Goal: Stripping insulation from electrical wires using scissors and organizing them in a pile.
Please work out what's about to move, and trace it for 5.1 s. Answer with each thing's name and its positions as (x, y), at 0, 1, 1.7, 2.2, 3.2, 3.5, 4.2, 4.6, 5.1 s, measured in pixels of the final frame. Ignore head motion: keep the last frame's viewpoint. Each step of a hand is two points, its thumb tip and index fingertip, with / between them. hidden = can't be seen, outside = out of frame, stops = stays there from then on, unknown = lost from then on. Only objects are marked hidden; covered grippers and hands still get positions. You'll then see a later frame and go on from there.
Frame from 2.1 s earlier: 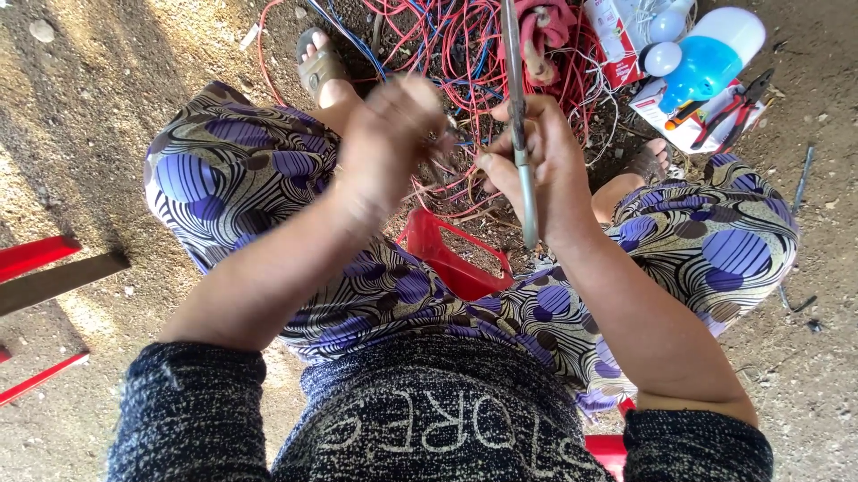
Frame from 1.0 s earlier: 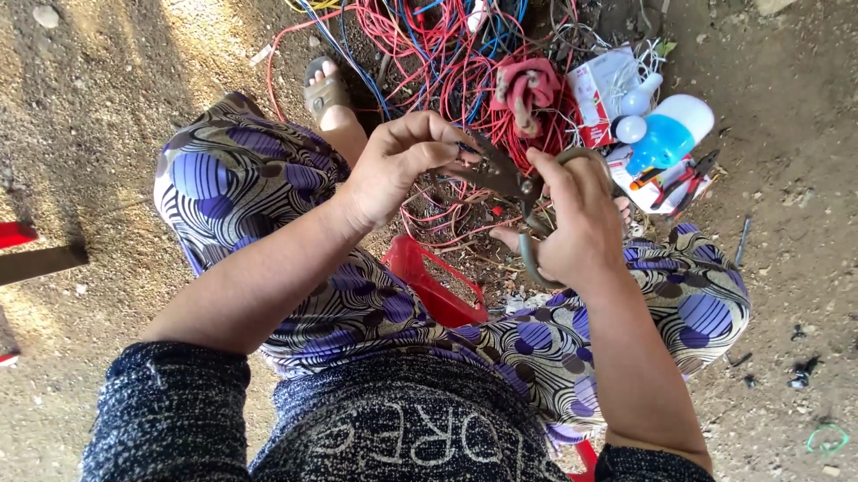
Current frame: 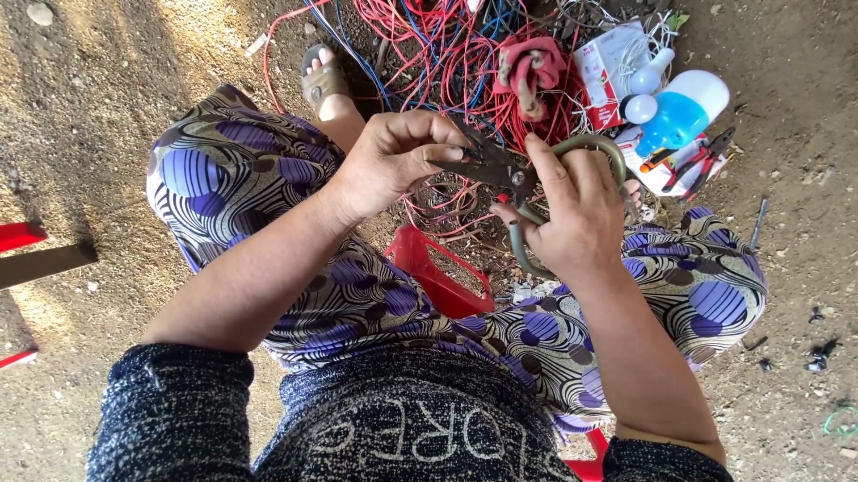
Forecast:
large metal scissors with grey-green handles: (519, 178) (514, 184) (514, 186) (512, 184) (516, 180) (515, 181) (513, 179) (550, 164) (535, 182)
short dark piece of electrical wire: (465, 154) (455, 154) (461, 160) (460, 160) (461, 161) (460, 162) (470, 170) (481, 179) (481, 192)
left hand: (463, 149)/(468, 147) (454, 154)/(461, 160) (460, 163)/(468, 164) (461, 163)/(467, 164) (462, 170)/(470, 155) (463, 171)/(471, 157) (465, 166)/(476, 164) (473, 182)/(479, 175) (492, 202)/(495, 189)
right hand: (490, 203)/(530, 133) (488, 205)/(521, 146) (486, 201)/(523, 144) (497, 194)/(519, 160) (516, 185)/(520, 149) (507, 185)/(517, 153) (504, 199)/(517, 161) (508, 206)/(523, 158) (499, 207)/(512, 155)

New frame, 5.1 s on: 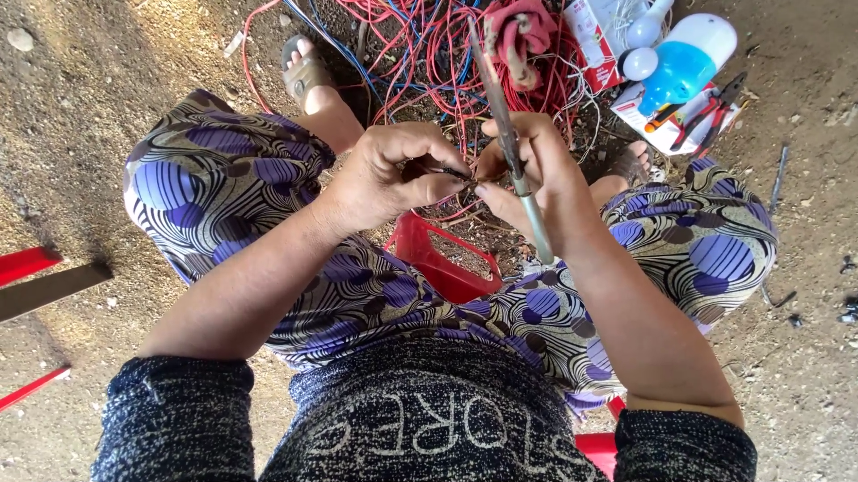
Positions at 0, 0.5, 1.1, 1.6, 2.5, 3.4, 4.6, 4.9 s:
large metal scissors with grey-green handles: (513, 158) (511, 164) (506, 163) (478, 187) (509, 171) (507, 182) (538, 140) (546, 141)
short dark piece of electrical wire: (456, 174) (453, 191) (460, 180) (449, 202) (457, 209) (459, 199) (428, 174) (422, 186)
left hand: (466, 185)/(469, 170) (452, 194)/(459, 189) (461, 188)/(462, 184) (448, 213)/(454, 207) (453, 198)/(468, 203) (463, 184)/(456, 185) (432, 138)/(442, 146) (434, 174)/(443, 140)
right hand: (479, 188)/(485, 131) (481, 190)/(485, 137) (477, 181)/(484, 132) (464, 196)/(455, 166) (484, 188)/(489, 151) (487, 194)/(492, 154) (498, 158)/(522, 113) (504, 161)/(525, 114)

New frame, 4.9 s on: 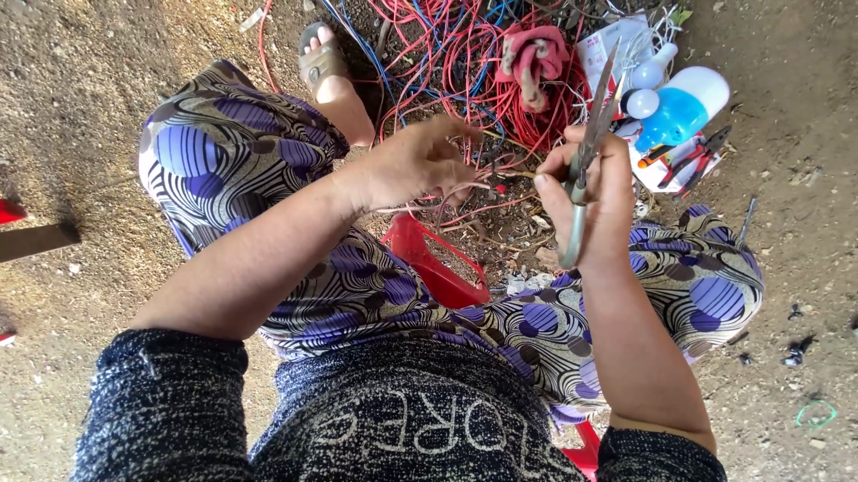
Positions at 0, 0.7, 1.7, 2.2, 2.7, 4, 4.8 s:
large metal scissors with grey-green handles: (583, 161) (552, 182) (524, 180) (526, 181) (542, 173) (508, 194) (534, 178)
short dark piece of electrical wire: (453, 187) (463, 140) (462, 156) (472, 156) (477, 131) (459, 129) (467, 127)
left hand: (470, 177)/(478, 147) (469, 142)/(469, 146) (470, 161)/(469, 168) (473, 158)/(467, 168) (465, 133)/(478, 134) (465, 133)/(461, 128) (466, 134)/(469, 122)
right hand: (539, 174)/(567, 133) (517, 243)/(542, 143) (497, 225)/(520, 152) (497, 210)/(521, 163) (509, 205)/(535, 153) (527, 208)/(474, 219) (516, 203)/(548, 153)

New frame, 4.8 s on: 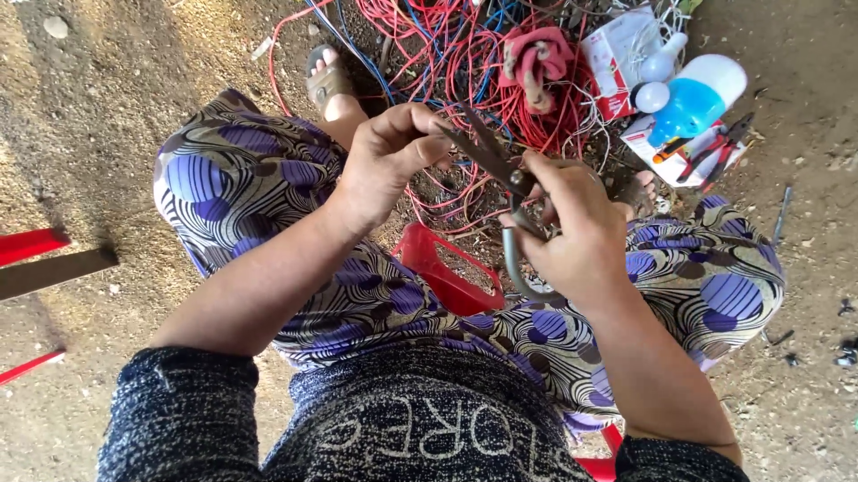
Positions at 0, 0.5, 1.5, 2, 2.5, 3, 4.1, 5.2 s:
large metal scissors with grey-green handles: (517, 181) (499, 174) (511, 174) (546, 146) (518, 158) (502, 178) (478, 183) (527, 169)
short dark piece of electrical wire: (446, 135) (439, 139) (451, 140) (459, 151) (472, 169) (471, 171) (442, 176) (465, 172)
left hand: (445, 142)/(449, 131) (450, 145)/(447, 133) (449, 147)/(445, 131) (454, 155)/(461, 141) (466, 175)/(470, 179) (462, 159)/(465, 172) (449, 138)/(456, 155) (458, 175)/(471, 169)
right hand: (504, 207)/(528, 155) (492, 197)/(509, 151) (497, 201)/(510, 159) (513, 179)/(540, 128) (494, 187)/(503, 137) (494, 204)/(506, 160) (470, 202)/(478, 161) (505, 194)/(523, 146)

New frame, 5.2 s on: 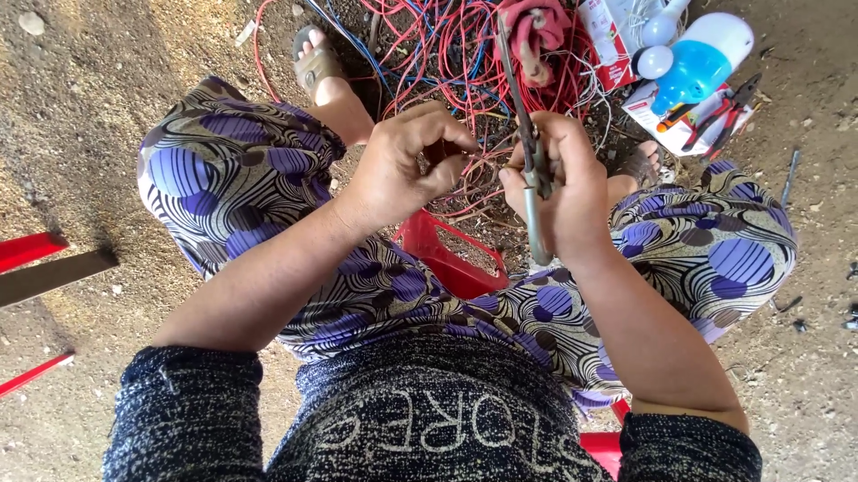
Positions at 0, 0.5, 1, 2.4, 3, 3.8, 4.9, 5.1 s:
large metal scissors with grey-green handles: (528, 145) (533, 140) (533, 137) (540, 131) (517, 143) (529, 140) (518, 149) (523, 141)
short dark piece of electrical wire: (463, 151) (468, 169) (472, 179) (465, 199) (481, 169) (456, 150) (476, 172) (478, 170)
left hand: (455, 155)/(469, 148) (460, 172)/(473, 165) (464, 180)/(475, 185) (466, 206)/(457, 205) (481, 184)/(481, 173) (456, 144)/(459, 149) (477, 174)/(476, 174) (475, 168)/(477, 166)
right hand: (506, 173)/(524, 120) (510, 164)/(529, 115) (512, 161)/(531, 112) (513, 152)/(530, 102) (496, 170)/(503, 121) (501, 165)/(513, 117) stops

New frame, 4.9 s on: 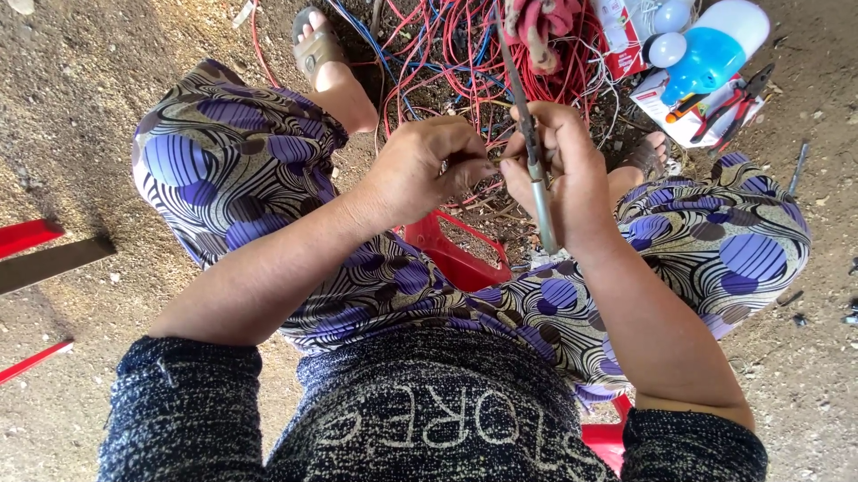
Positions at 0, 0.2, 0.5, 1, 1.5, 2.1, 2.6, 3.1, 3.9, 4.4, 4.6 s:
large metal scissors with grey-green handles: (530, 139) (535, 131) (552, 125) (543, 125) (533, 133) (531, 134) (550, 126) (562, 119) (534, 123) (549, 120) (548, 120)
short dark piece of electrical wire: (485, 163) (487, 161) (485, 158) (486, 149) (497, 157) (477, 161) (490, 162) (483, 160) (466, 136) (489, 153) (491, 153)
left hand: (486, 165)/(484, 165) (484, 159)/(486, 157) (487, 159)/(492, 148) (483, 156)/(488, 153) (503, 177)/(488, 161) (484, 156)/(487, 150) (479, 172)/(491, 155) (482, 169)/(473, 176) (463, 139)/(461, 113) (487, 167)/(494, 145) (489, 159)/(487, 156)
right hand: (506, 160)/(519, 109) (508, 160)/(521, 106) (519, 152)/(535, 98) (516, 153)/(534, 101) (506, 159)/(524, 112) (506, 161)/(522, 111) (516, 157)/(539, 108) (530, 138)/(553, 101) (509, 173)/(517, 101) (514, 155)/(532, 101) (510, 155)/(528, 100)

